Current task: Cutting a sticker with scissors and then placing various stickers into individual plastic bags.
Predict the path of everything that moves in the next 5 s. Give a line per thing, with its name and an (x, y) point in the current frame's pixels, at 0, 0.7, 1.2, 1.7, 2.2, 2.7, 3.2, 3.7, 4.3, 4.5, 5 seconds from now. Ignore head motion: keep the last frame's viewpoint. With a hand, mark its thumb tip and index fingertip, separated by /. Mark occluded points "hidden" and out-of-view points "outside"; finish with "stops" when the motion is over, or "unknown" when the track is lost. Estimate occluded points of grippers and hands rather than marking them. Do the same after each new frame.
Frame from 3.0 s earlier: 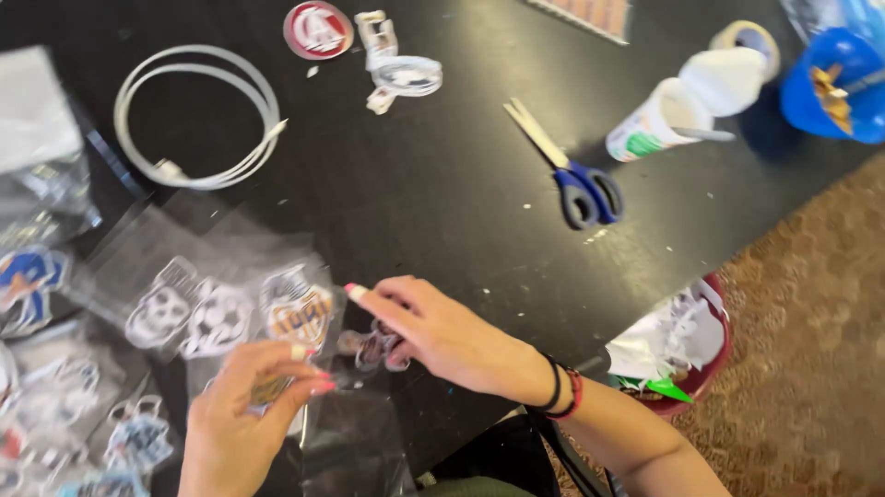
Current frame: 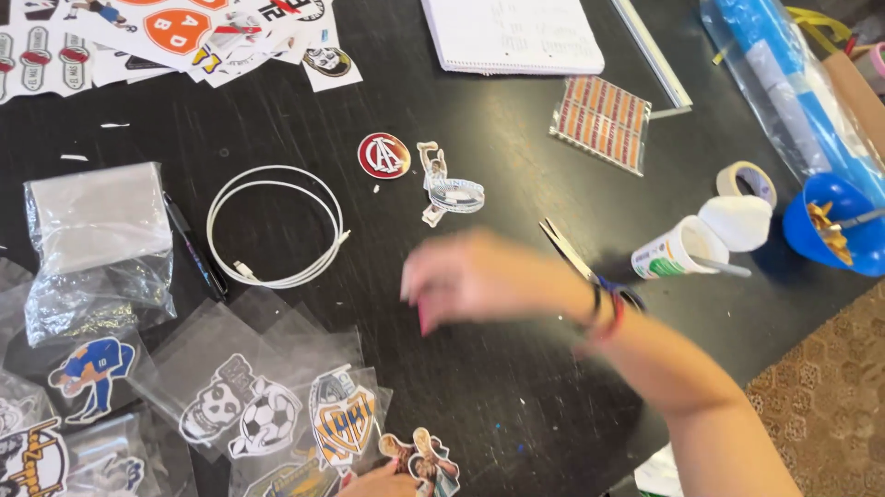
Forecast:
footballers sticker: (420, 461) (443, 434) outside (497, 410) (427, 359) (436, 392) (431, 414) (448, 433) (427, 462) outside outside
left hand: (388, 467)/(406, 453) outside outside outside outside (386, 496)/(401, 485) (392, 476)/(378, 474) outside outside outside outside
right hand: (431, 312)/(416, 292) outside/(412, 447) outside outside/(469, 480) (442, 394)/(420, 396) (429, 454)/(424, 441) (451, 416)/(428, 378) (437, 418)/(416, 412) outside outside outside

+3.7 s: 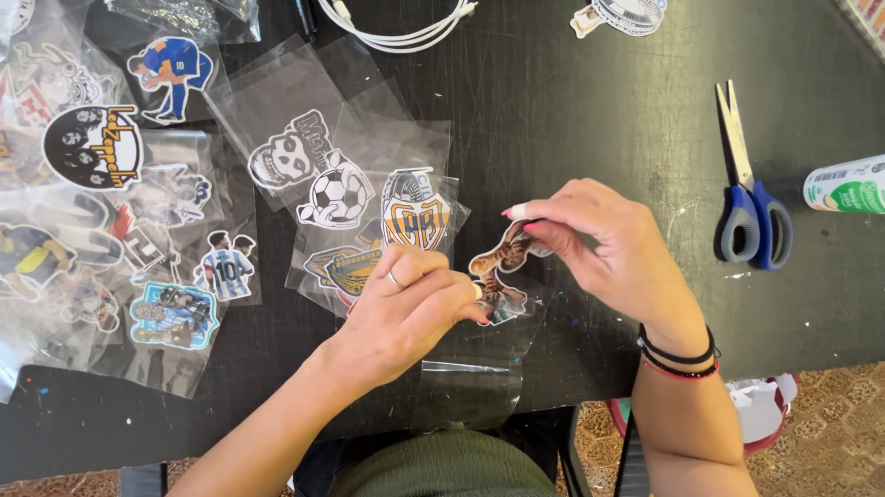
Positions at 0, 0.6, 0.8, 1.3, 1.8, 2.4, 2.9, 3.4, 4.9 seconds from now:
footballers sticker: (506, 273) (487, 281) (474, 324) (508, 363) (484, 306) (477, 370) (443, 430) (484, 349) (484, 349)
clear plastic bag: (473, 356) (467, 376) (500, 426) (446, 480) (502, 319) (462, 400) (474, 363) (508, 262) (508, 262)
oval Cilindro stadium sticker: (629, 12) (629, 12) (629, 12) (629, 12) (629, 12) (629, 12) (629, 12) (631, 4) (613, 44)
left hand: (481, 297)/(468, 295) (495, 335)/(461, 324) (483, 477)/(417, 374) outside/(308, 356) (417, 379)/(396, 339) (427, 465)/(376, 303) (448, 413)/(460, 399) (404, 326)/(390, 280) outside
right hand: (527, 235)/(509, 218) (520, 343)/(506, 322) (558, 422)/(517, 402) (615, 481)/(558, 456) (691, 325)/(656, 325) (623, 422)/(570, 399) (554, 316)/(579, 179) (623, 46)/outside outside

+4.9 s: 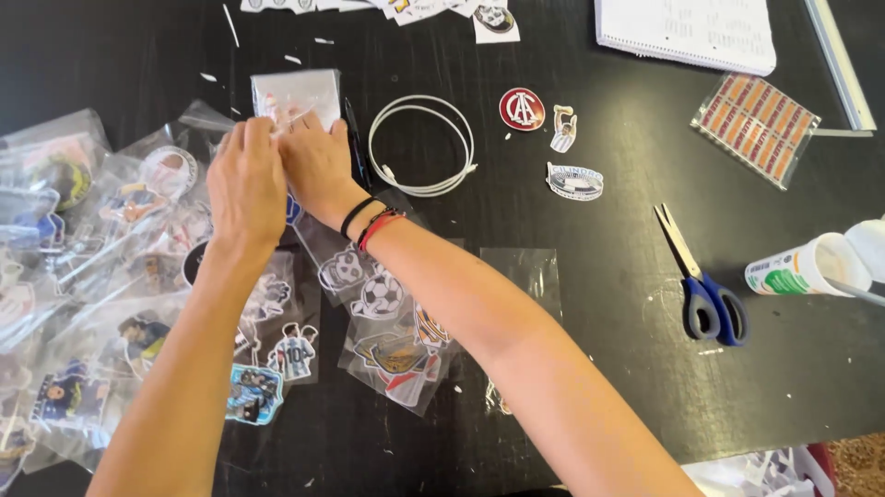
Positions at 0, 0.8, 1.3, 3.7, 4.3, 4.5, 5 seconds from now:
oval Cilindro stadium sticker: (574, 181) (574, 181) (574, 181) (574, 181) (574, 181) (574, 181) (567, 200)
clear plastic bag: hidden hidden (278, 76) (385, 433) (459, 361) (465, 422) (479, 386)
pack of clear plastic bags: (297, 108) (293, 112) (288, 106) (296, 144) stops
left hand: (275, 141)/(269, 138) (289, 168)/(229, 90) (270, 123)/(260, 86) (337, 444)/(338, 443) (396, 366)/(376, 340) (425, 350)/(398, 321) (435, 332)/(431, 306)
right hand: (290, 152)/(285, 141) (280, 130)/(284, 135) (312, 62)/(300, 41) (516, 285)/(521, 265) (539, 273)/(542, 256) (568, 210)/(608, 142) (562, 188)/(616, 151)

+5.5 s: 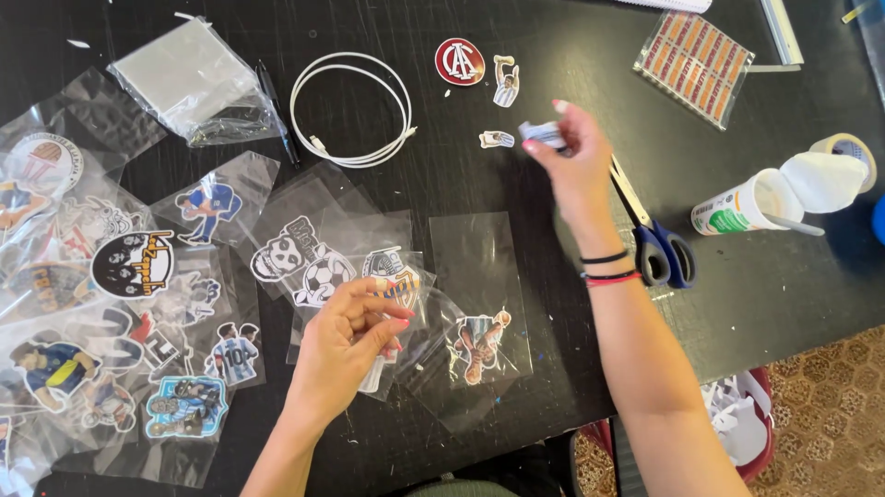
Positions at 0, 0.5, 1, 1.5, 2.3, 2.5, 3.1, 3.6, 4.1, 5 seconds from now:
oval Cilindro stadium sticker: (543, 135) (450, 268) (427, 279) (447, 336) (409, 269) (389, 293) (396, 303) (360, 343) (457, 236) hidden
clear plastic bag: (449, 359) (424, 374) (425, 372) (417, 372) (377, 363) (376, 372) (379, 375) (355, 354) (471, 200) (575, 121)
striped-shirt player sticker: (505, 81) (505, 81) (505, 81) (505, 81) (505, 81) (505, 81) (505, 81) (505, 81) (505, 81) (488, 108)
left hand: (400, 324)/(391, 291) (400, 329)/(382, 303) (408, 343)/(388, 302) (395, 333)/(374, 292) (377, 314)/(350, 268) (383, 318)/(357, 274) (385, 322)/(357, 273) (350, 302)/(327, 262) (395, 336)/(376, 279) (364, 299)/(357, 277)
right hand: (526, 144)/(552, 106) (444, 277)/(451, 236) (424, 275)/(427, 233) (425, 335)/(395, 258) (423, 256)/(414, 222) (397, 270)/(363, 246) (389, 287)/(355, 268) (359, 338)/(348, 270) (509, 193)/(504, 88) (479, 137)/(503, 47)

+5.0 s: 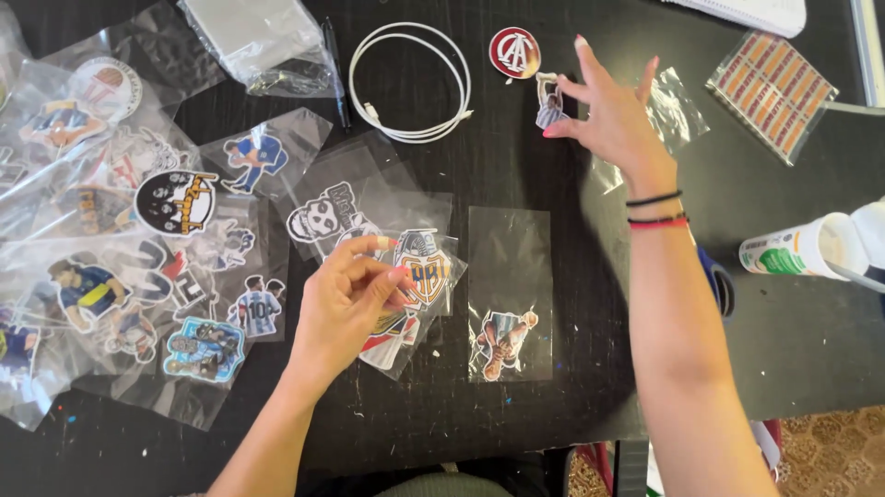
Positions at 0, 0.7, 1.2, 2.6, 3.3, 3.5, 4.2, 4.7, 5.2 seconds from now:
pack of clear plastic bags: (263, 41) (253, 23) (248, 25) (218, 33) stops
striped-shirt player sticker: (550, 102) (550, 108) (550, 108) (550, 108) (536, 92) (520, 81) (532, 151) (537, 160) (497, 281)
tiny white sticker: (534, 140) (534, 140) (534, 140) (534, 140) (534, 140) (534, 140) (532, 172) hidden hidden
clear plastic bag: hidden hidden hidden (403, 239) (360, 313) (367, 294) (391, 288) (368, 309) (382, 321)
left hand: (400, 272)/(395, 250) (272, 45)/(264, 62) (252, 93)/outside (396, 238)/(404, 222) (330, 211)/(367, 211) (325, 214)/(363, 221) (334, 220)/(364, 230) (327, 220)/(359, 210) (363, 239)/(388, 245)
right hand: (539, 130)/(581, 41) (292, 69)/(281, 69) (255, 69)/(261, 68) (567, 47)/(587, 17) (517, 124)/(529, 56) (506, 120)/(542, 4) (519, 156)/(527, 139) (537, 154)/(548, 102) (502, 222)/(472, 250)

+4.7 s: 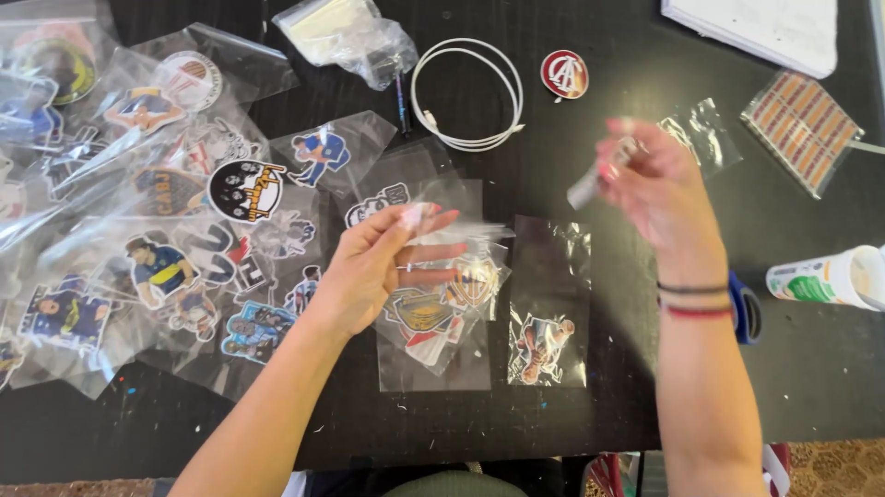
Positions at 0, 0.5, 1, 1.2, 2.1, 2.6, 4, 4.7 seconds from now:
striped-shirt player sticker: (597, 175) (552, 287) (545, 282) (546, 282) (616, 254) (646, 266) (584, 295) (539, 312)
clear plastic bag: (440, 304) (449, 317) (451, 345) (478, 339) (492, 228) (522, 270) (496, 349) (510, 357)
left hand: (409, 217)/(437, 209) (436, 237)/(457, 246) (471, 277)/(465, 238) (476, 296)/(459, 259) (411, 238)/(399, 213) (404, 375)/(412, 305) (509, 330)/(483, 288) (518, 336)/(487, 292)
right hand: (600, 169)/(614, 122) (562, 231)/(530, 256) (485, 288)/(493, 278) (490, 287)/(500, 273) (572, 234)/(583, 227) (588, 264)/(591, 237) (596, 286)/(637, 225) (558, 310)/(553, 276)

